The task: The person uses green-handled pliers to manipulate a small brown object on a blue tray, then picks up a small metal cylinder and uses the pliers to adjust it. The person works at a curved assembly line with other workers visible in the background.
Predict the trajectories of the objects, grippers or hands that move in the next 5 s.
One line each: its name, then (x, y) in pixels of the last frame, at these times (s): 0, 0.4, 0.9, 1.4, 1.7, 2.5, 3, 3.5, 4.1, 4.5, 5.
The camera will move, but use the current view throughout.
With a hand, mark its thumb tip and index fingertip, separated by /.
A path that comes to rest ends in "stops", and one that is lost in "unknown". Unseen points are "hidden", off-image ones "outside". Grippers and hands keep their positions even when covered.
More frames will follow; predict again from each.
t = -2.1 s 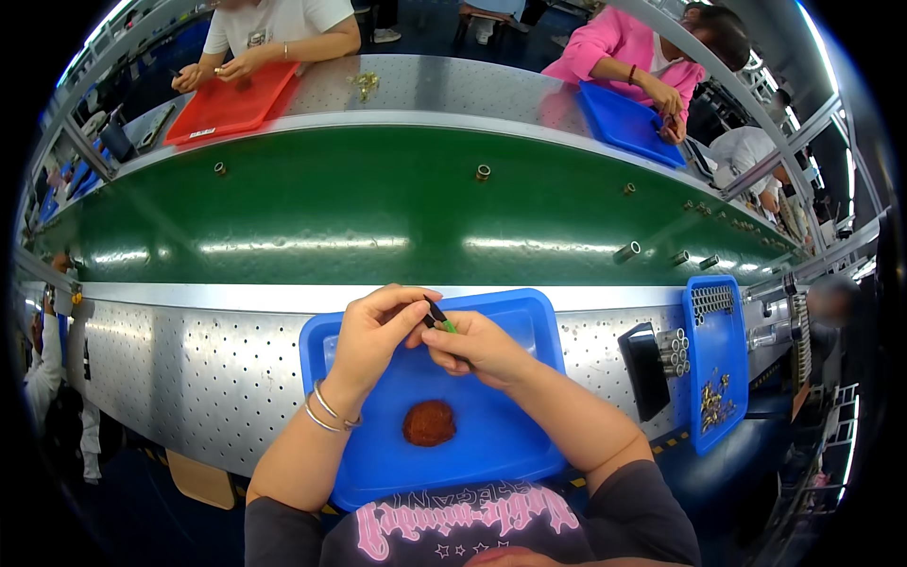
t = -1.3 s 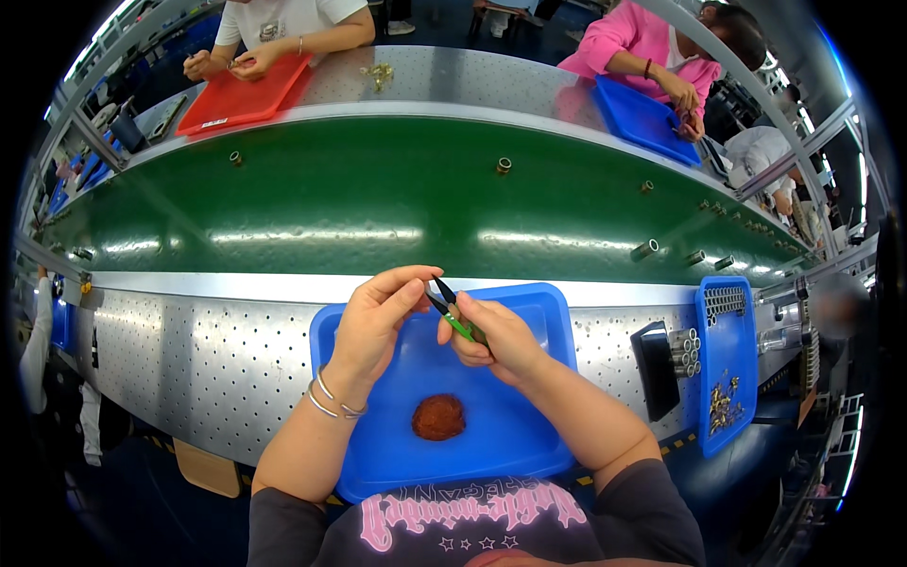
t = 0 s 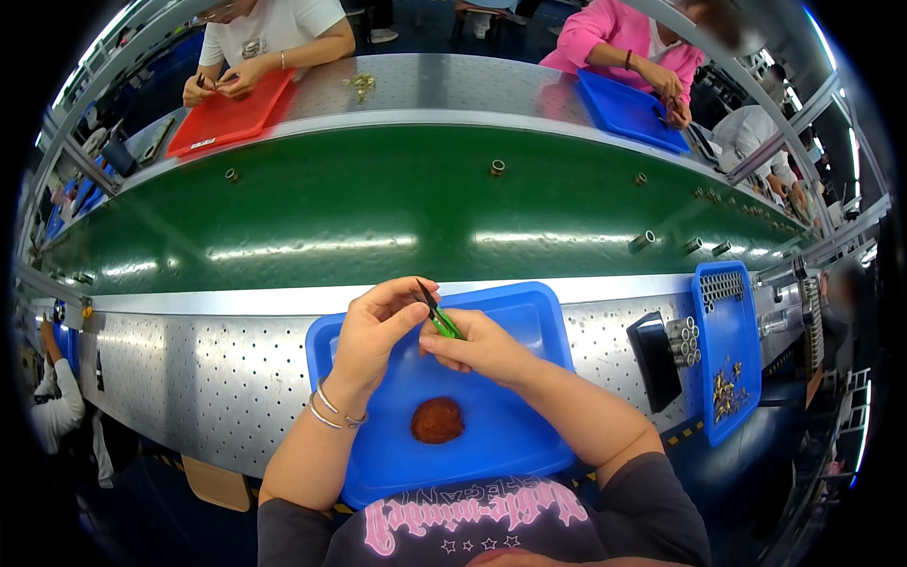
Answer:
green-handled snips: (437, 313) (439, 316) (441, 323) (440, 328) (433, 331) (407, 296) (423, 302) (422, 307) (419, 310) (424, 313) (426, 325)
left hand: (423, 308)/(431, 290) (420, 308)/(429, 294) (422, 311)/(428, 295) (426, 322)/(433, 302) (433, 335)/(438, 313) (400, 292)/(405, 273) (416, 302)/(423, 283) (417, 302)/(422, 280) (411, 292)/(413, 268) (415, 302)/(417, 274) (419, 316)/(422, 293)
right hand: (422, 340)/(426, 351) (422, 341)/(430, 357) (421, 343)/(436, 356) (415, 348)/(447, 359) (412, 344)/(442, 364) (409, 323)/(415, 324) (414, 321)/(412, 309) (413, 331)/(416, 329) (410, 332)/(423, 337) (413, 338)/(417, 335) (409, 346)/(430, 350)

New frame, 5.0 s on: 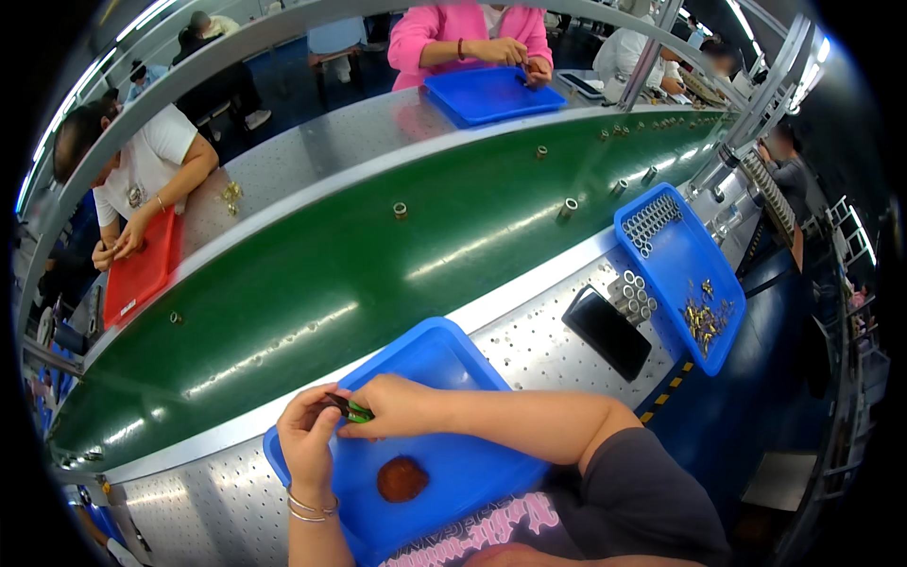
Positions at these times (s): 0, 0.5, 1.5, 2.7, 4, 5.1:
green-handled snips: (351, 410) (350, 413) (377, 410) (347, 391) (325, 381) (355, 353)
left hand: (334, 410)/(330, 387) (334, 410)/(329, 385) (355, 410)/(353, 390) (320, 395)/(316, 367) (316, 395)/(313, 365) (314, 382)/(318, 377)
right hand: (343, 435)/(367, 428) (345, 445)/(376, 426) (355, 427)/(378, 426) (355, 419)/(358, 403) (355, 406)/(370, 403) (350, 375)/(348, 382)

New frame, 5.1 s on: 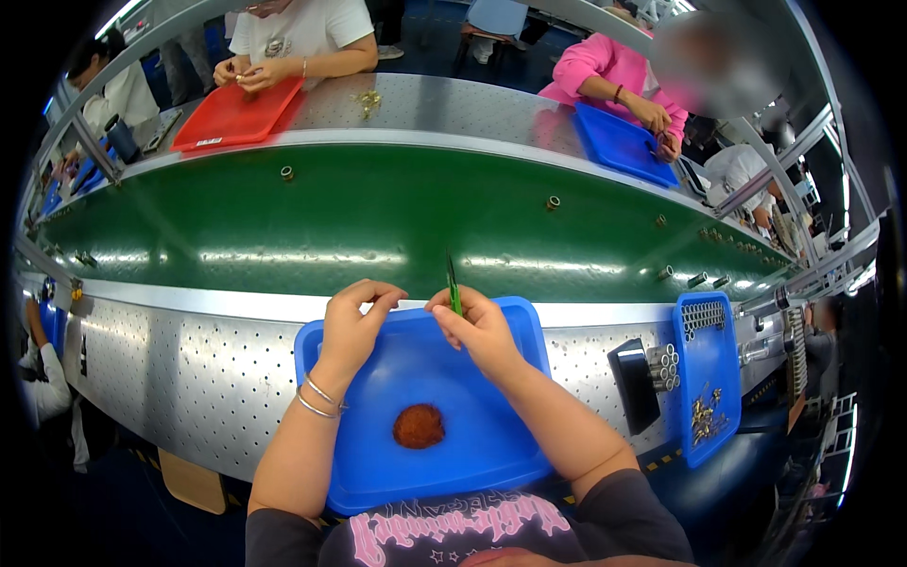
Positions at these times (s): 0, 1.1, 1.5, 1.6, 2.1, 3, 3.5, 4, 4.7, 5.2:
green-handled snips: (453, 291) (466, 299) (442, 322) (435, 332) (442, 334) (453, 318) (459, 316) (446, 322) (468, 317) (465, 319)
left hand: (394, 299)/(399, 296) (410, 322)/(408, 321) (398, 321)/(400, 321) (397, 321)/(398, 321) (394, 308)/(400, 311) (413, 325)/(413, 310) (414, 336)/(416, 333) (405, 322)/(407, 322) (399, 308)/(405, 305) (421, 328)/(422, 281)
right hand: (440, 307)/(429, 314) (435, 310)/(438, 313) (422, 330)/(428, 328) (418, 338)/(421, 336) (421, 335)/(421, 339) (428, 326)/(426, 321) (427, 325)/(428, 323) (423, 333)/(429, 333) (431, 326)/(436, 321) (428, 335)/(423, 325)

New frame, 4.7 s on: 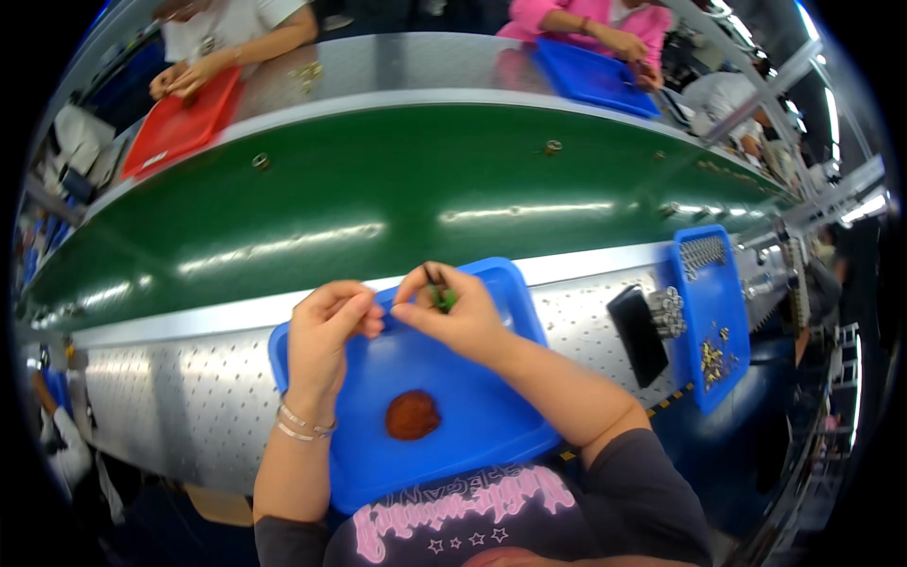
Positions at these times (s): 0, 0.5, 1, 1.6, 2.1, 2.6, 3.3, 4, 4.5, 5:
green-handled snips: (439, 293) (435, 297) (440, 287) (456, 266) (430, 296) (435, 291) (447, 274) (454, 283) (459, 265) (454, 264)
brown fibrous ball: (412, 415) (412, 415) (412, 415) (412, 415) (412, 415) (412, 415) (412, 415) (412, 415) (413, 421) (427, 377)
left hand: (362, 296)/(369, 290) (385, 318)/(382, 260) (394, 318)/(390, 268) (391, 319)/(400, 317) (357, 296)/(365, 289) (368, 309)/(376, 310) (395, 321)/(402, 322) (407, 315)/(404, 316) (431, 428)/(447, 401) (436, 395)/(435, 372)
right hand: (399, 311)/(404, 304) (396, 322)/(390, 310) (400, 307)/(402, 308) (417, 283)/(419, 285) (397, 314)/(398, 308) (404, 308)/(398, 304) (413, 289)/(411, 289) (418, 288)/(418, 288) (427, 270)/(419, 278) (457, 245)/(442, 255)

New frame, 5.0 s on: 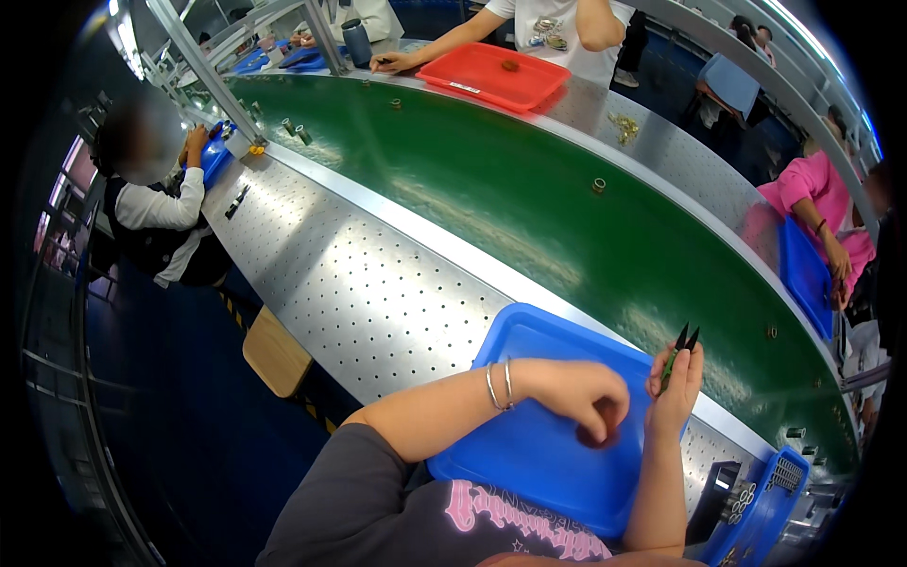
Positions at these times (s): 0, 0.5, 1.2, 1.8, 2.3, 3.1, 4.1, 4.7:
green-handled snips: (676, 359) (630, 358) (622, 369) (627, 361) (634, 361) (642, 360) (634, 358) (631, 360)
brown fibrous ball: (599, 421) (599, 330) (601, 342) (605, 323) (605, 326) (600, 325) (596, 329) (596, 332)
left hand: (596, 438)/(607, 422) (613, 309)/(615, 307) (615, 311)/(620, 322) (619, 313)/(620, 308) (623, 317)/(620, 316) (619, 319)/(618, 316) stops
right hand: (687, 348)/(672, 347) (630, 359)/(620, 370) (616, 364)/(608, 378) (632, 359)/(625, 368) (636, 360)/(631, 365) (638, 356)/(641, 352) (631, 358)/(632, 353) (633, 358)/(633, 354)

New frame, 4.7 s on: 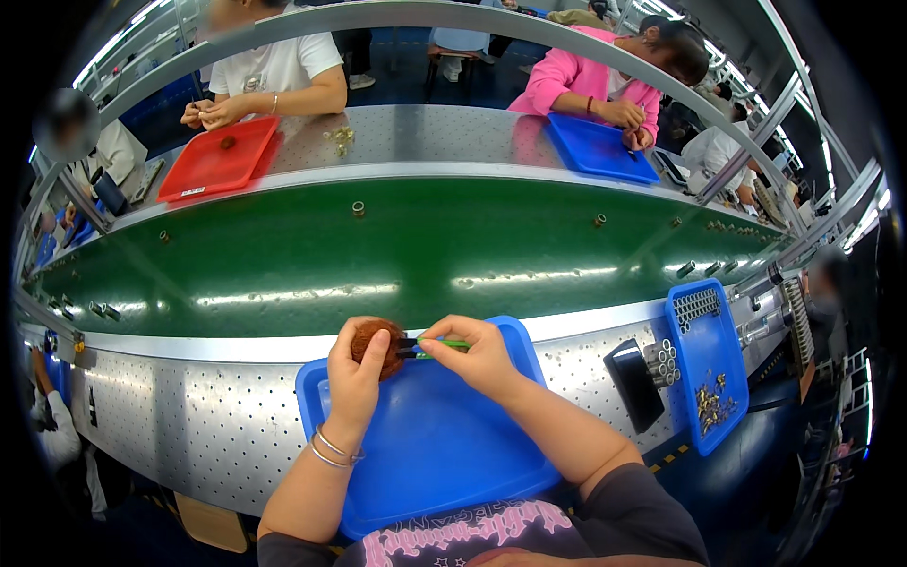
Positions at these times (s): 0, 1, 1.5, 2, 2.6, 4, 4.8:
left hand: (384, 329)/(387, 329) (381, 330)/(379, 318) (368, 325)/(383, 318) (364, 324)/(380, 337) stops

